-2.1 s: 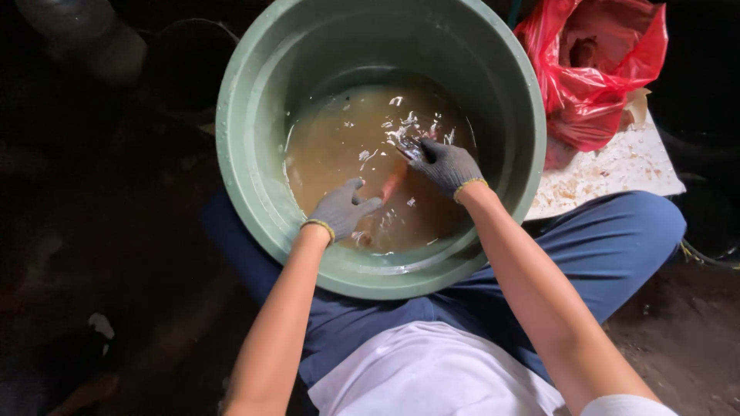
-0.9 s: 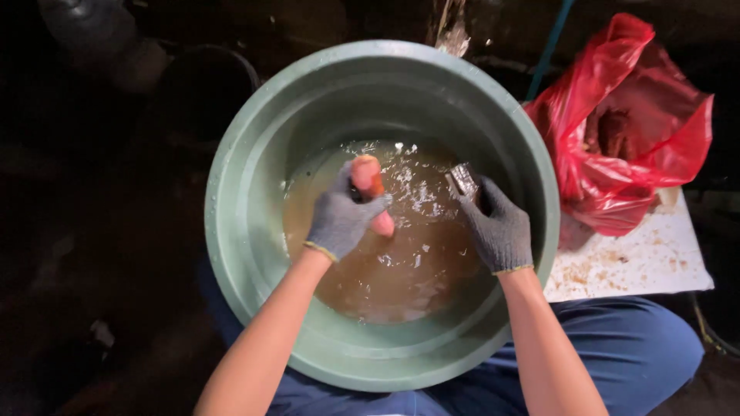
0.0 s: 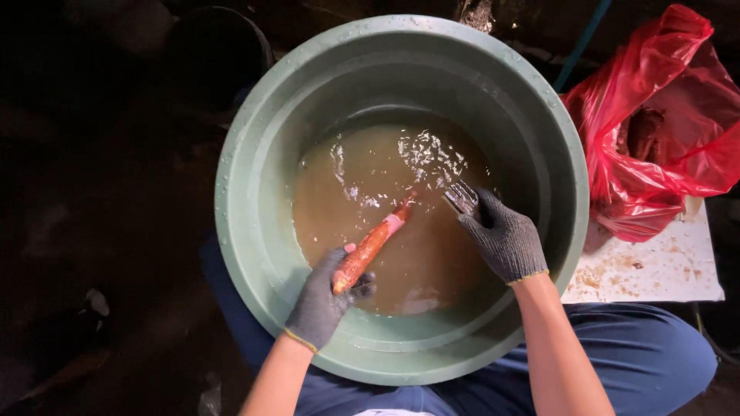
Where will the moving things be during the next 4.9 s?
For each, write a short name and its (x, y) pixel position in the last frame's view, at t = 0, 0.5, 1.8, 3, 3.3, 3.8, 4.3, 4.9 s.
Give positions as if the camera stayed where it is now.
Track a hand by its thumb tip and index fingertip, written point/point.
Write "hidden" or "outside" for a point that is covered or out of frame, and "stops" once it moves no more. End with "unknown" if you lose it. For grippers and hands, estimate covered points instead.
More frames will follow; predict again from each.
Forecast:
reddish-brown cassava root: (375, 242) (387, 244) (384, 257) (387, 239) (385, 240) (387, 238) (387, 253) (395, 228)
small scrub brush: (464, 199) (456, 212) (398, 238) (442, 202) (406, 221) (450, 199) (457, 190) (468, 172)
left hand: (338, 254)/(356, 247) (384, 280)/(359, 279) (385, 273)/(365, 280) (380, 271)/(358, 261) (379, 271)/(358, 262) (369, 273)/(348, 255) (363, 288)/(349, 272) (371, 274)/(358, 271)
right hand: (465, 220)/(478, 196) (457, 227)/(477, 226) (403, 258)/(416, 246) (434, 211)/(451, 220) (406, 240)/(423, 235) (443, 211)/(467, 214) (449, 189)/(473, 198) (468, 185)/(486, 179)

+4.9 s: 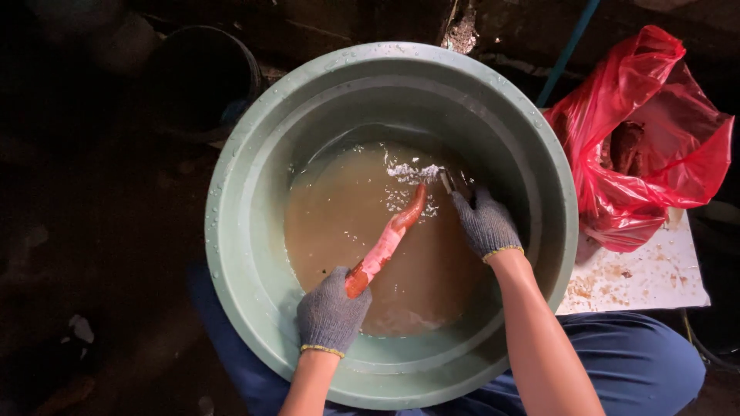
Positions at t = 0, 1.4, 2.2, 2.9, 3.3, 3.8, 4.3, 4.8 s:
reddish-brown cassava root: (386, 244) (375, 248) (373, 256) (378, 256) (377, 254) (383, 259) (389, 260) (380, 264)
small scrub brush: (457, 185) (444, 203) (440, 213) stops
left hand: (363, 291)/(350, 289) (350, 289)/(336, 272) (353, 303)/(343, 274) (349, 277)/(342, 258) (348, 281)/(345, 253) (362, 279)/(347, 245) (350, 279)/(354, 262) (357, 280)/(353, 248)
right hand: (457, 198)/(475, 191) (446, 222)/(462, 202) (440, 229)/(459, 218) (441, 227)/(462, 221) (437, 228)/(459, 217) (441, 227)/(461, 221) (439, 228)/(460, 220) (442, 228)/(465, 226)

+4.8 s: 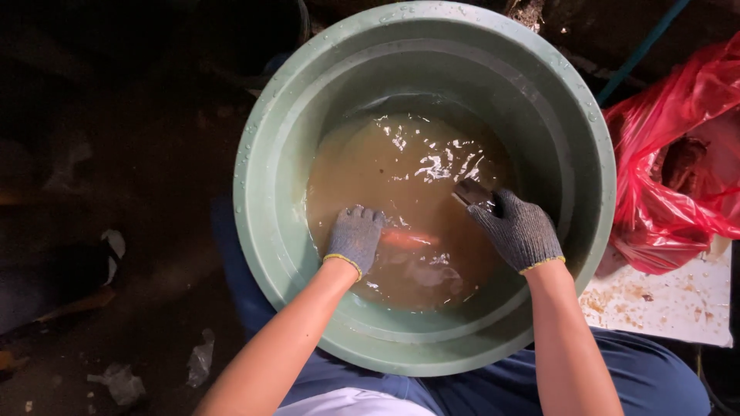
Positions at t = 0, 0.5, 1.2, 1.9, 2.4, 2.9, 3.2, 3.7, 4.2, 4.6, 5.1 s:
reddish-brown cassava root: (400, 238) (404, 246) (413, 210) (411, 218) (412, 222) (433, 238) (438, 228) (432, 233) (433, 239) (426, 237) (427, 236)
small scrub brush: (475, 196) (475, 198) (490, 171) (487, 173) (502, 175) (477, 203) (472, 190) (465, 201) (455, 208) stops
left hand: (374, 249)/(377, 218) (368, 248)/(381, 224) (385, 260)/(376, 256) (386, 259)/(373, 253) (396, 262)/(376, 254) (414, 271)/(406, 278) (431, 260)/(412, 241) (452, 245)/(424, 233) (434, 239)/(418, 245) (446, 238)/(413, 253) (449, 235)/(417, 254)
right hand: (473, 210)/(496, 213) (471, 210)/(495, 211) (487, 197)/(506, 175) (479, 194)/(505, 179) (489, 199)/(516, 186) (463, 185)/(456, 205) (471, 196)/(472, 214) (465, 198)/(475, 222) (462, 215)/(461, 229) (456, 215)/(450, 224) (461, 214)/(462, 229)

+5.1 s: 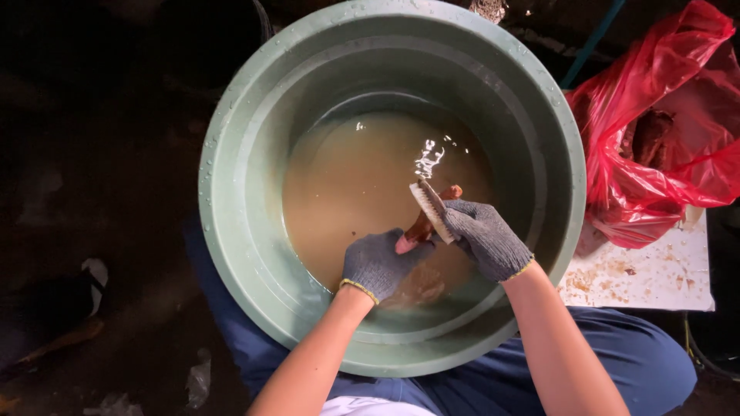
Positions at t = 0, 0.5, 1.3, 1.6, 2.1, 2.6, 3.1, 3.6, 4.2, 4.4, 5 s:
reddish-brown cassava root: (409, 240) (411, 241) (404, 233) (407, 232) (409, 231) (405, 230) (411, 231) (417, 227) (430, 232) (438, 230) (440, 228)
small scrub brush: (432, 210) (437, 211) (440, 206) (445, 212) (444, 213) (445, 212) (448, 210) (463, 192) (487, 188) (487, 186) (483, 183)
left hand: (431, 238)/(402, 258) (429, 240)/(401, 259) (416, 232)/(407, 246) (399, 226)/(399, 236) (404, 232)/(397, 233) (411, 232)/(400, 234) (405, 232)/(403, 232) (426, 248)/(411, 215) (393, 212)/(420, 214) (410, 226)/(411, 229) (392, 244)/(379, 235)
right hand: (440, 215)/(444, 230) (440, 211)/(452, 231) (439, 207)/(451, 227) (454, 213)/(443, 217) (436, 232)/(444, 235) (431, 198)/(423, 222) (432, 190)/(421, 238) (472, 177)/(455, 186) (502, 184)/(485, 175) (498, 189)/(489, 188) (502, 192)/(489, 184)

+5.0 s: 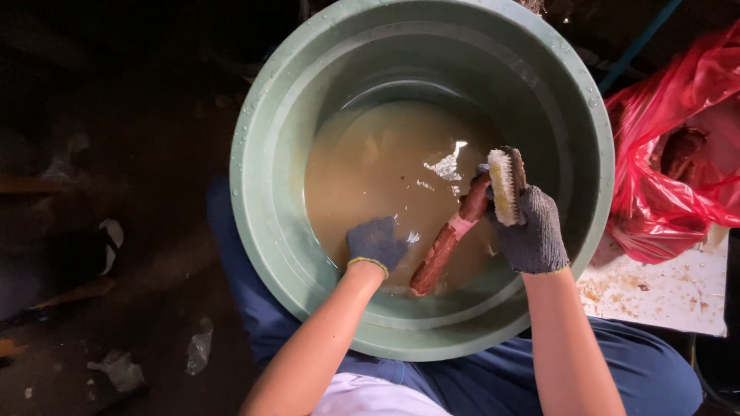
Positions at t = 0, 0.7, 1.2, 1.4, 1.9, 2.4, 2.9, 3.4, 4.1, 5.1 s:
reddish-brown cassava root: (458, 226) (462, 222) (462, 224) (458, 222) (462, 221) (469, 220) (437, 193) (418, 205) (419, 221) (408, 216)
small scrub brush: (506, 186) (526, 178) (519, 180) (516, 178) (522, 177) (539, 176) (544, 169) (543, 167) (538, 168) (437, 246)
left hand: (404, 239)/(392, 230) (404, 220)/(397, 225) (400, 239)/(393, 227) (405, 229)/(395, 221) (409, 240)/(397, 219) (441, 279)/(427, 253) (404, 239)/(386, 235) (382, 239)/(377, 216) (381, 240)/(373, 221) (393, 240)/(380, 234)
right hand: (525, 196)/(512, 188) (559, 171)/(528, 160) (545, 169)/(517, 160) (550, 171)/(520, 160) (550, 171)/(523, 163) (575, 170)/(534, 159) (567, 160)/(537, 159) (574, 158)/(534, 160) (563, 158)/(527, 164) (433, 259)/(456, 248)

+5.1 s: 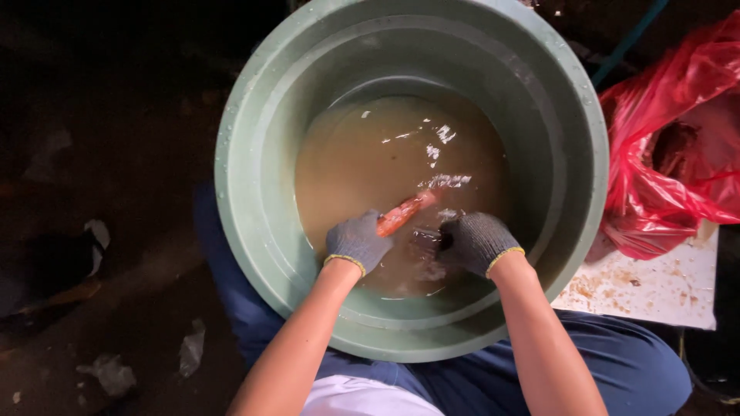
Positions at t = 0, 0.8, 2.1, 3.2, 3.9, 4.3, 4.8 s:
reddish-brown cassava root: (404, 211) (416, 199) (417, 203) (428, 185) (428, 195) (423, 210) (423, 217)
small scrub brush: (432, 240) (455, 187) (452, 196) (485, 165) (442, 213) (442, 216) (449, 211)
left hand: (388, 235)/(376, 230) (388, 231)/(380, 208) (387, 220)/(394, 208) (398, 237)/(375, 222) (376, 247)/(377, 247) (373, 255)/(370, 257) (373, 256)/(371, 257)
right hand: (429, 253)/(452, 243) (451, 206)/(472, 194) (447, 220)/(460, 201) (475, 192)/(496, 173) (448, 242)/(448, 205) (449, 240)/(450, 212) (461, 238)/(460, 212)

